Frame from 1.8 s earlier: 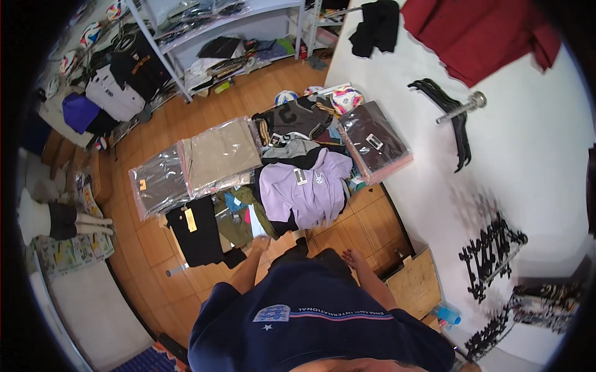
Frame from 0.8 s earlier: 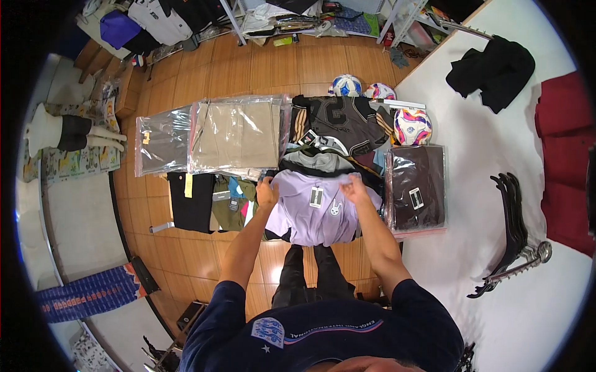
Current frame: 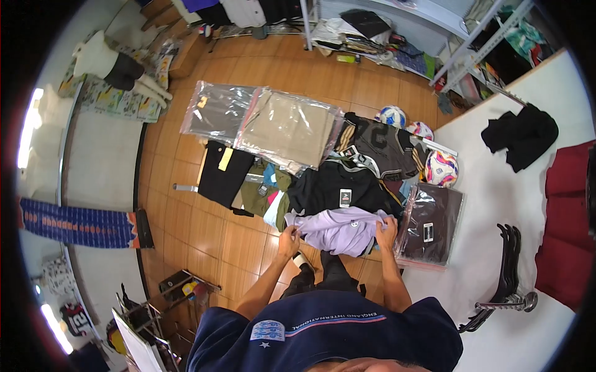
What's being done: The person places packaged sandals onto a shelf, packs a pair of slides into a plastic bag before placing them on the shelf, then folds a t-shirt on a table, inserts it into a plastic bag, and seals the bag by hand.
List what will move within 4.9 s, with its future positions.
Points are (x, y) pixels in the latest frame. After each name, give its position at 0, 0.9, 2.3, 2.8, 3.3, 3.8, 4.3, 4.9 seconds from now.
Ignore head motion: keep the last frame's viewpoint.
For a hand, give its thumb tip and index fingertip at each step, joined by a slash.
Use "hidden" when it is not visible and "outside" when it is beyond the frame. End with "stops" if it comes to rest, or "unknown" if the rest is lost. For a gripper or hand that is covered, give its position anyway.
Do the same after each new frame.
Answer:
lavender t-shirt: (339, 231) (246, 304) (182, 364) outside outside outside (155, 356) (135, 327)
left hand: (300, 231)/(297, 230) (207, 327)/(206, 324) outside outside outside outside (135, 362)/(133, 360) (107, 316)/(105, 313)
right hand: (381, 221)/(385, 218) (285, 287)/(282, 283) (177, 344)/(174, 340) (170, 357)/(169, 354) (167, 364)/(165, 362) (162, 361)/(160, 358) (153, 342)/(148, 339) (140, 335)/(144, 333)

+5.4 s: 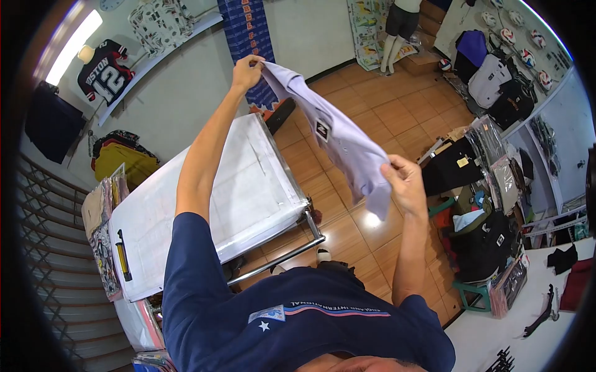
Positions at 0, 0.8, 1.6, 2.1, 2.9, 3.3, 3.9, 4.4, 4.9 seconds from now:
lavender t-shirt: (337, 139) (220, 191) (200, 202) (196, 207) (185, 216) (193, 215) (194, 216) (179, 221) (184, 200)
left hand: (261, 64)/(262, 61) (170, 158)/(167, 154) (199, 224)/(185, 204) (178, 235)/(164, 217) (172, 268)/(158, 256) (164, 286)/(160, 291) (181, 292)/(187, 291) (148, 287)/(155, 283) (134, 224)/(139, 217)
right hand: (381, 167)/(375, 161) (194, 262)/(194, 256) (218, 233)/(220, 226) (231, 231)/(241, 217) (252, 221)/(265, 204) (299, 215)/(312, 211) (298, 214)/(303, 213) (284, 197)/(284, 195) (265, 159)/(271, 153)

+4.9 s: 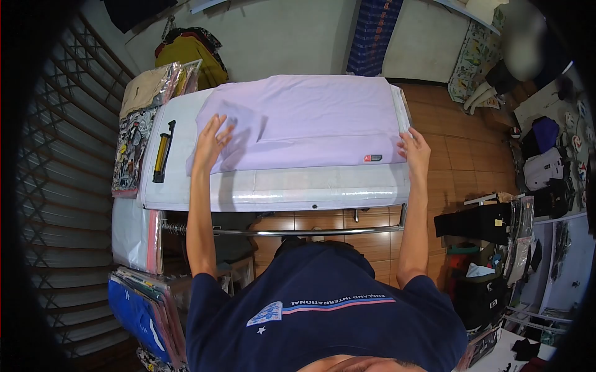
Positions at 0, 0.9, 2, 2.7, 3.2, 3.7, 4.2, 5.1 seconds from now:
lavender t-shirt: (303, 124) (277, 123) (280, 121) (271, 119) (276, 120) (287, 128) (291, 140) (299, 145)
left hand: (217, 119)/(220, 114) (191, 167)/(184, 159) (229, 115)/(233, 115) (222, 127)/(221, 120) (250, 141)/(226, 126) (247, 149)/(223, 134) (257, 135)/(235, 122) (215, 102)/(210, 100)
right hand: (405, 134)/(405, 131) (400, 154)/(410, 146) (257, 134)/(266, 127) (257, 147)/(252, 141) (314, 134)/(323, 124) (338, 141)/(358, 126) (339, 131)/(359, 117) (385, 94)/(382, 85)

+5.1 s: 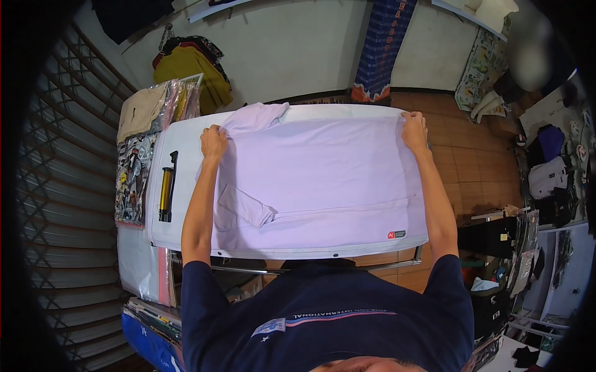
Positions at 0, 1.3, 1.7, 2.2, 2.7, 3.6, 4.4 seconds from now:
lavender t-shirt: (317, 181) (313, 199) (307, 196) (301, 203) (291, 202) (285, 205) (315, 200)
left hand: (222, 131)/(216, 127) (214, 185)/(212, 170) (233, 150)/(226, 142) (245, 223)/(245, 220) (250, 239)/(251, 231) (233, 217)/(229, 209) (281, 219)/(260, 200)
right hand: (406, 124)/(403, 114) (420, 180)/(415, 168) (396, 182)/(393, 173) (338, 205)/(337, 192) (294, 215)/(285, 208) (275, 187)/(276, 177) (360, 186)/(369, 162)

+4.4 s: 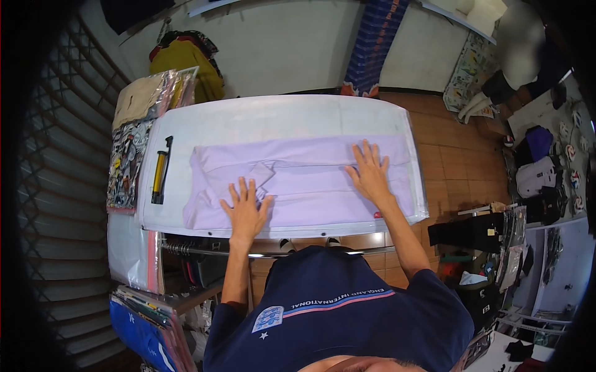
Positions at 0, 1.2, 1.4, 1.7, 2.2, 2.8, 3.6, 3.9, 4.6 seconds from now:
lavender t-shirt: (303, 181) (314, 182) (309, 181) (290, 180) (246, 189) (240, 190) (245, 187) (232, 176) (238, 165)
left hand: (270, 199)/(251, 181) (406, 213)/(405, 207) (399, 204)/(398, 202) (355, 191)/(356, 192) (208, 211)/(211, 209) (190, 221)/(190, 218) (195, 221)/(190, 226) (180, 206)/(178, 209) (246, 226)/(242, 220)
right hand: (346, 169)/(354, 147) (394, 138)/(398, 135) (394, 135)/(396, 132) (374, 111)/(367, 104) (226, 114)/(223, 113) (199, 153)/(202, 148) (202, 150)/(205, 145) (201, 126)/(203, 123) (293, 135)/(285, 130)

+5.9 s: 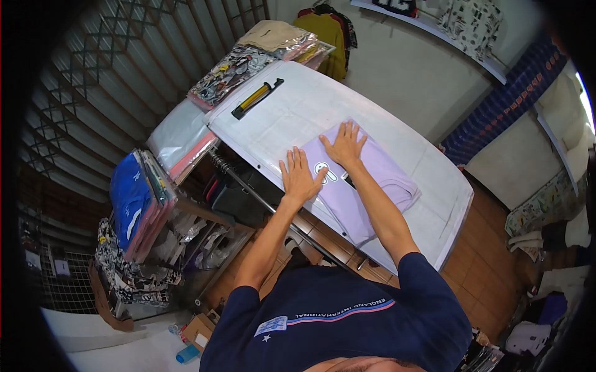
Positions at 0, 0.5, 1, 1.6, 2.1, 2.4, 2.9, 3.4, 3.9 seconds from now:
clear plastic bag: (181, 138) (181, 138) (181, 138) (181, 136) (182, 136) (182, 132) (189, 110) (314, 124) (340, 128)
left hand: (325, 170)/(299, 150) (325, 170)/(299, 151) (225, 150)/(222, 145) (196, 147)/(195, 147) (181, 145)/(181, 146) (169, 132)/(166, 129) (184, 91)/(184, 87) (324, 147)/(338, 139) (343, 169)/(345, 159)
right hand: (321, 138)/(347, 122) (313, 126)/(343, 118) (315, 128)/(343, 117) (344, 164)/(366, 154) (344, 164)/(365, 155) (347, 168)/(366, 156) (373, 189)/(390, 176) (387, 204)/(405, 191) (389, 206)/(407, 192)

